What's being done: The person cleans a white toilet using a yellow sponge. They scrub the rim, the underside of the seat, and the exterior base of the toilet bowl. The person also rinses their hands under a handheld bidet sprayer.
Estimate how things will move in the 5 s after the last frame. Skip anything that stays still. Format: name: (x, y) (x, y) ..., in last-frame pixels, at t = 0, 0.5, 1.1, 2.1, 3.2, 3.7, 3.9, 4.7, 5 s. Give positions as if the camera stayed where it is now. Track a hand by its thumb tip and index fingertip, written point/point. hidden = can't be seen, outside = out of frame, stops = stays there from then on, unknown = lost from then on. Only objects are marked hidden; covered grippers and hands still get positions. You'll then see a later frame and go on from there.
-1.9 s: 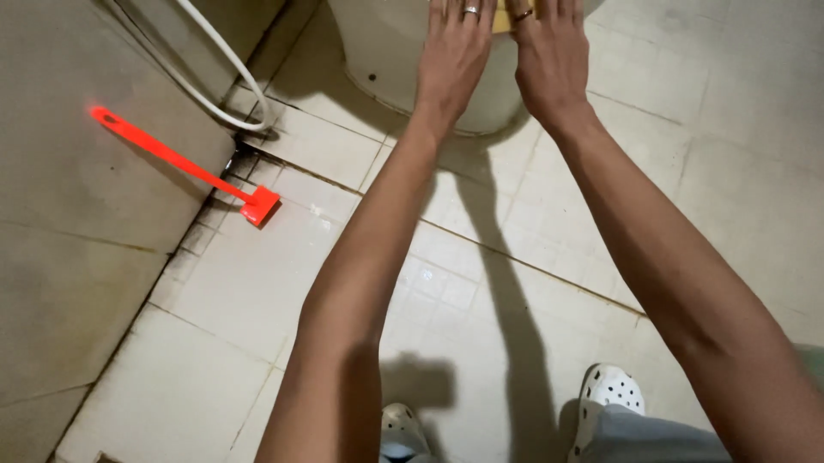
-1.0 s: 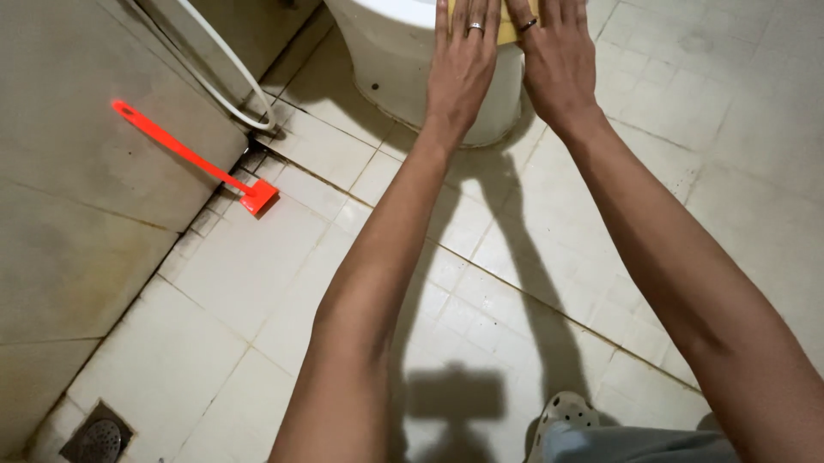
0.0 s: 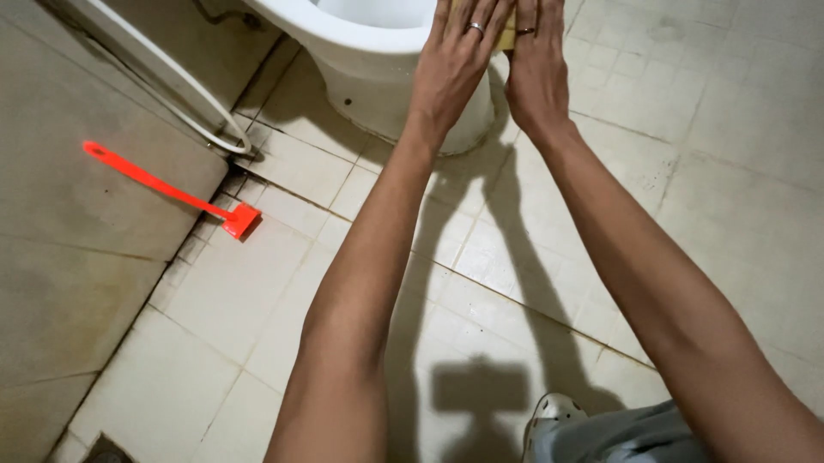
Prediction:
yellow sponge: (502, 28) (504, 26) outside (407, 33) hidden hidden hidden (344, 9) (372, 21)
left hand: (469, 46)/outside (489, 46)/(535, 6) (509, 47)/(560, 9) (390, 43)/(418, 6) (368, 48)/outside outside outside (373, 45)/(332, 26) (426, 67)/(356, 41)
right hand: (517, 46)/outside (514, 66)/(548, 9) (548, 43)/(564, 15) (411, 73)/(434, 12) (388, 21)/outside unknown

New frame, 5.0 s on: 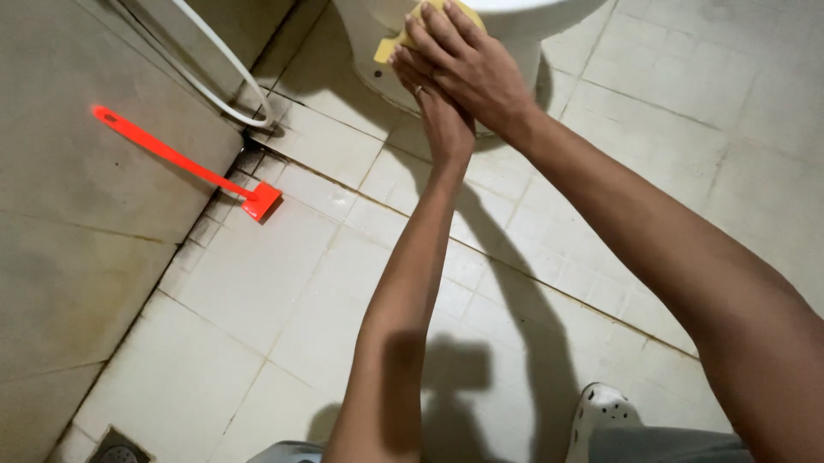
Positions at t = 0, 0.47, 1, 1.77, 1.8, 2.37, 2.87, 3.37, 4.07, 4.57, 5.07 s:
yellow sponge: (422, 28) (455, 55) (475, 66) (433, 58) (428, 58) (358, 48) (300, 41) (347, 61) (431, 93) (489, 90) (521, 91)
left hand: (473, 75)/(402, 49) (500, 105)/(437, 77) (527, 111)/(458, 83) (476, 85)/(407, 66) (471, 85)/(403, 63) (375, 40)/(321, 17) (383, 49)/(307, 34) (420, 84)/(333, 75) (483, 134)/(420, 109) (517, 156)/(508, 106) (511, 116)/(521, 75)
right hand: (440, 72)/(388, 45) (484, 90)/(431, 70) (510, 99)/(456, 81) (454, 85)/(417, 66) (450, 84)/(414, 65) (369, 54)/(337, 18) (360, 55)/(330, 28) (385, 92)/(343, 72) (473, 107)/(445, 93) (543, 97)/(530, 79) (553, 99)/(553, 63)

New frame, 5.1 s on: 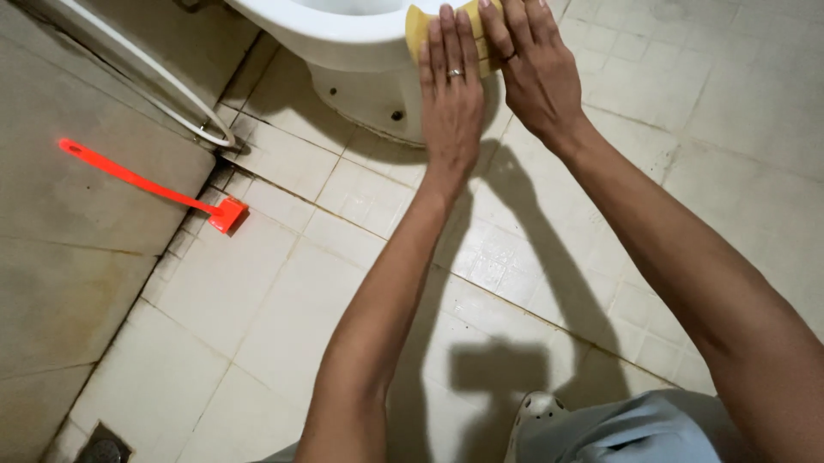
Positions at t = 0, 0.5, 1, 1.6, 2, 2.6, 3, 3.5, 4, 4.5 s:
yellow sponge: (466, 36) (483, 4) outside outside outside outside outside outside outside outside
left hand: (463, 64)/(460, 18) (448, 30)/outside outside outside outside outside outside outside outside outside
right hand: (499, 45)/(489, 7) (526, 15)/outside outside outside outside outside outside outside outside outside

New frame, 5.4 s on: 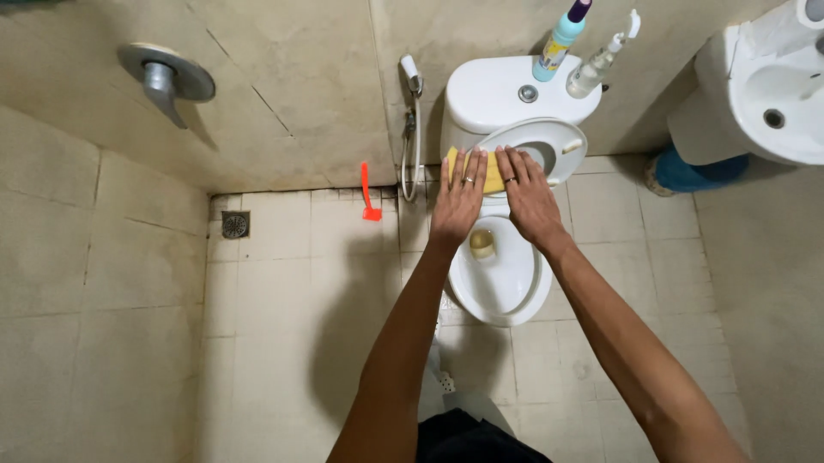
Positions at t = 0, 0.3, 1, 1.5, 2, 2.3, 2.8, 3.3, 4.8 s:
yellow sponge: (488, 171) (498, 135) (483, 85) (478, 87) (492, 87) stops
left hand: (475, 190)/(482, 152) (488, 140)/(496, 103) (480, 80)/(483, 50) (476, 84)/(479, 53) (502, 95)/(491, 43) (523, 94)/(508, 45) (529, 132)/(514, 85) (530, 171)/(511, 125) (481, 194)/(456, 155)
right hand: (522, 193)/(501, 148) (537, 144)/(514, 99) (518, 87)/(500, 42) (507, 88)/(496, 47) (517, 91)/(524, 40) (542, 87)/(556, 36) (560, 126)/(584, 69) (562, 182)/(586, 129) (521, 203)/(535, 151)

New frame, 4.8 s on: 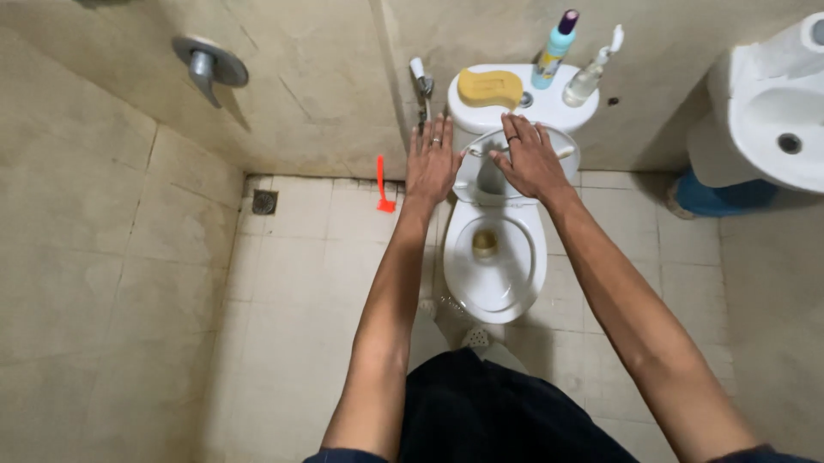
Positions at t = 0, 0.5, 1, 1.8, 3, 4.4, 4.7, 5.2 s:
white handheld bidet sprayer: (420, 72) (420, 72) (420, 72) (439, 66) (447, 73) (483, 164) (491, 155) (519, 154)
left hand: (464, 151)/(446, 117) (430, 90)/(415, 60) (424, 56)/(421, 29) (429, 53)/(429, 29) (440, 76)/(443, 45) (467, 181)/(484, 150) (475, 173)/(492, 142) (501, 168)/(519, 141)
right hand: (492, 155)/(507, 114) (444, 82)/(456, 44) (432, 47)/(443, 20) (437, 59)/(435, 53) (439, 75)/(436, 67) (472, 173)/(469, 160) (477, 162)/(475, 160) (502, 161)/(507, 153)

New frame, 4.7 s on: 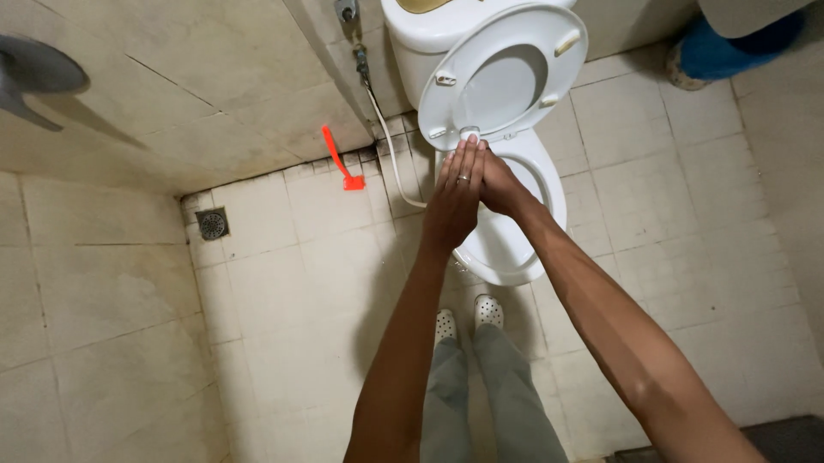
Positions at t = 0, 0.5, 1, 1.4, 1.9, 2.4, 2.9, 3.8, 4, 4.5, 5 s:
white handheld bidet sprayer: (470, 135) (510, 124) (564, 123) (577, 144) (557, 176) (522, 203) (476, 213) (448, 191) (454, 179) (496, 148) (559, 141)
left hand: (465, 188)/(479, 144) (499, 173)/(517, 132) (548, 170)/(572, 131) (561, 190)/(587, 152) (537, 219)/(567, 182) (504, 246)/(529, 212) (465, 258)/(483, 223) (443, 236)/(450, 200) (447, 225)/(460, 188) (486, 198)/(503, 157) (541, 189)/(564, 150)
right hand: (461, 165)/(457, 160) (495, 158)/(498, 141) (540, 156)/(540, 143) (548, 174)/(541, 171) (534, 211)/(535, 192) (506, 235)/(508, 219) (465, 239)/(463, 236) (445, 221)/(440, 205) (451, 212)/(442, 203) (485, 185)/(483, 160) (536, 178)/(536, 164)

